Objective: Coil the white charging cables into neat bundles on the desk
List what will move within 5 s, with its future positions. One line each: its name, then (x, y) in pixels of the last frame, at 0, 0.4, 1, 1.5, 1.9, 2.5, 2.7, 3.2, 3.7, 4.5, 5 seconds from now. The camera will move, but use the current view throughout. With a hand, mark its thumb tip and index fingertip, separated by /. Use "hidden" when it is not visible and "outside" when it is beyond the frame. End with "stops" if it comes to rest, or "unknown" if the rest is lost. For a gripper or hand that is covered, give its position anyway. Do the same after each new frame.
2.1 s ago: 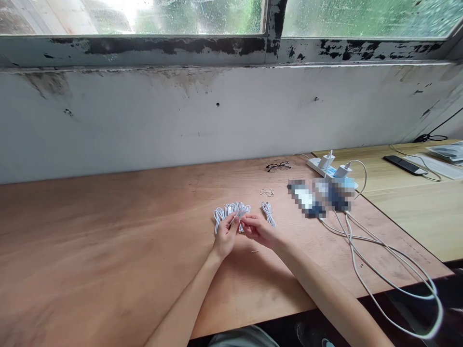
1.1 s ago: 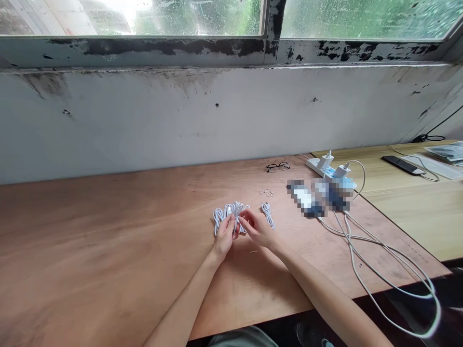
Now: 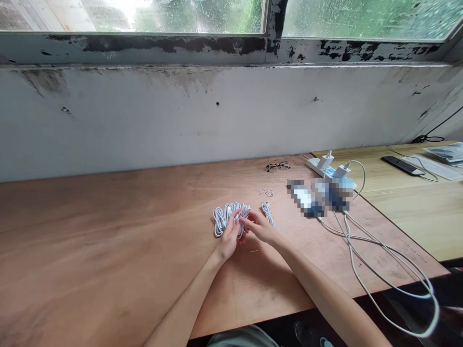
white charging cable: (241, 221) (263, 207) (257, 209) hidden hidden hidden hidden (259, 211) stops
white charging cable: (245, 212) (245, 212) (245, 212) (245, 212) (243, 216) (245, 212) (247, 208) (238, 212) (231, 214) stops
left hand: (241, 219)/(242, 210) (228, 212)/(234, 212) (223, 210)/(229, 213) (225, 211)/(231, 214) (225, 211)/(230, 214) (226, 212)/(230, 214) (233, 214)/(234, 214) (237, 216)/(237, 214) (235, 215)/(237, 215) (234, 214)/(233, 211) (236, 215)/(238, 213)
right hand: (240, 217)/(240, 222) (260, 204)/(261, 200) (256, 211)/(255, 211) (243, 217)/(251, 222) (242, 221)/(246, 219) (249, 212)/(249, 217) (251, 208)/(252, 215) (240, 215)/(246, 223) (241, 215)/(238, 215) (244, 213)/(236, 210) (244, 220)/(235, 216)

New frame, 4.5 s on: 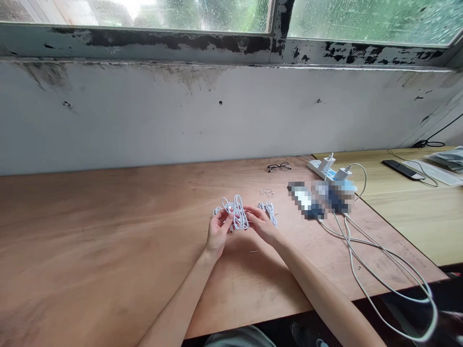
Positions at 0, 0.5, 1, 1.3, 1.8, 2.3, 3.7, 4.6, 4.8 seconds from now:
left hand: (235, 214)/(234, 211) (237, 215)/(238, 212) (232, 212)/(234, 211) (236, 213)/(238, 216) (235, 213)/(236, 216) (221, 208)/(225, 213) (216, 205)/(222, 204) (202, 202)/(209, 206) (207, 203)/(213, 203)
right hand: (245, 213)/(237, 209) (244, 220)/(236, 216) (250, 210)/(247, 210) (245, 214)/(244, 213) (249, 208)/(242, 211) (258, 203)/(256, 198) (277, 191)/(277, 193) (273, 193)/(271, 199) (275, 192)/(273, 198)

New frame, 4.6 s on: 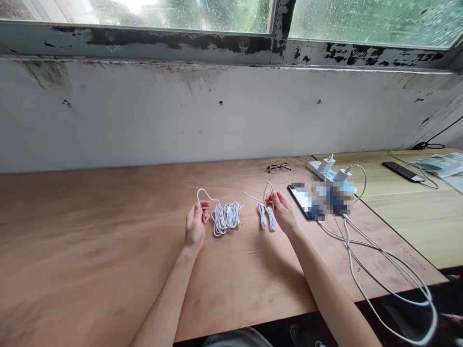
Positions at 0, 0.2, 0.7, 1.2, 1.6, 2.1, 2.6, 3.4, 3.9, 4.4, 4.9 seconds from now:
white charging cable: (238, 207) (240, 208) (240, 204) (238, 202) (236, 199) (238, 202) (239, 204) (239, 221) (237, 230) stops
left hand: (201, 202)/(209, 206) (206, 203)/(213, 203) (206, 204)/(205, 202) (191, 200)/(190, 199) (183, 199)/(183, 199) (190, 200)/(189, 199) (194, 200)/(193, 199) (200, 204)/(200, 195) (217, 212)/(216, 209) (223, 214)/(220, 215) (224, 215)/(223, 213)
right hand: (273, 193)/(271, 199) (275, 193)/(273, 199) (277, 192)/(274, 196) (285, 189)/(281, 192) (296, 186)/(293, 190) (285, 190)/(283, 194) (285, 190)/(282, 194) (275, 195)/(274, 192) (269, 199)/(270, 199) (261, 205)/(263, 209) (262, 204)/(266, 209)

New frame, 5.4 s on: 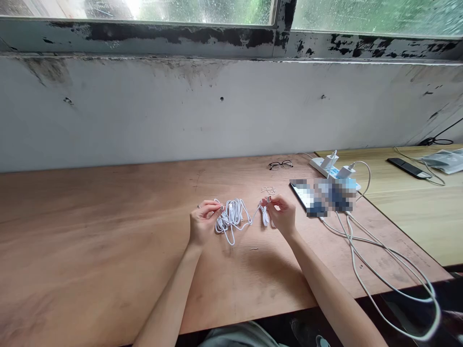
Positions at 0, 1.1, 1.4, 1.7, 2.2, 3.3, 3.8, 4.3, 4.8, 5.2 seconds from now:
white charging cable: (237, 227) (237, 228) (237, 227) (239, 223) (240, 203) (240, 205) (239, 205) (240, 213) (244, 222) (243, 229)
left hand: (224, 210)/(223, 209) (224, 209)/(222, 210) (223, 209)/(222, 209) (219, 210)/(222, 204) (212, 202)/(204, 194) (210, 202)/(208, 202) (213, 207)/(215, 201) (205, 201)/(212, 200) (222, 206)/(227, 214) (229, 210)/(234, 209)
right hand: (263, 202)/(268, 206) (264, 201)/(268, 205) (266, 200)/(269, 205) (276, 196)/(272, 193) (283, 193)/(287, 192) (268, 199)/(269, 188) (264, 214)/(267, 195) (269, 195)/(265, 195) (273, 191)/(268, 198) (263, 196)/(265, 204)

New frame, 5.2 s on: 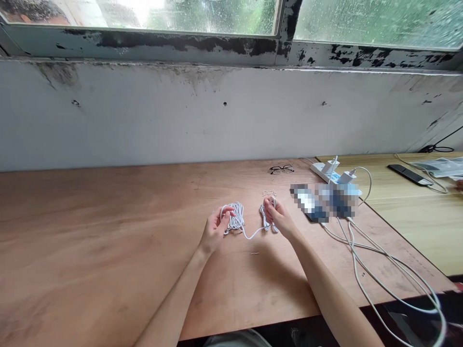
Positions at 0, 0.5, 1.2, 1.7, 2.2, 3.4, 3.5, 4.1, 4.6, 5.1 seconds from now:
white charging cable: (245, 233) (249, 226) (247, 218) (254, 218) (260, 225) (253, 220) (254, 218) (275, 209) (257, 218) (247, 223)
left hand: (231, 213)/(235, 212) (232, 216)/(235, 203) (235, 217)/(233, 205) (246, 227)/(249, 221) (247, 234)/(253, 220) (238, 219)/(242, 212) (241, 221)/(243, 211) (250, 229)/(246, 228) (242, 222)/(244, 219) (248, 224)/(248, 224)
right hand: (264, 200)/(267, 208) (276, 194)/(278, 207) (251, 224)/(250, 220) (268, 202)/(264, 210) (284, 195)/(282, 211) (246, 226)/(254, 231) (250, 215)/(257, 226) (284, 195)/(288, 201) (247, 220)/(251, 225) (238, 226)/(243, 228)

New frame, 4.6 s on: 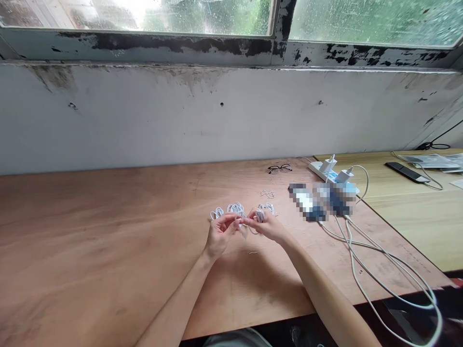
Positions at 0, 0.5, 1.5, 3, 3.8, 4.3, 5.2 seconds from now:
white charging cable: (255, 218) (245, 223) (249, 224) (241, 221) stops
left hand: (240, 222)/(241, 219) (245, 225)/(245, 224) (247, 232)/(248, 236) (238, 227)/(239, 235) (239, 227)/(239, 234) (240, 229)/(245, 230) (240, 230)/(246, 231)
right hand: (244, 221)/(249, 225) (235, 226)/(240, 228) (241, 222)/(245, 227) (272, 198)/(270, 200) (267, 195)/(268, 200) (270, 197)/(267, 199) (270, 198)/(266, 197)

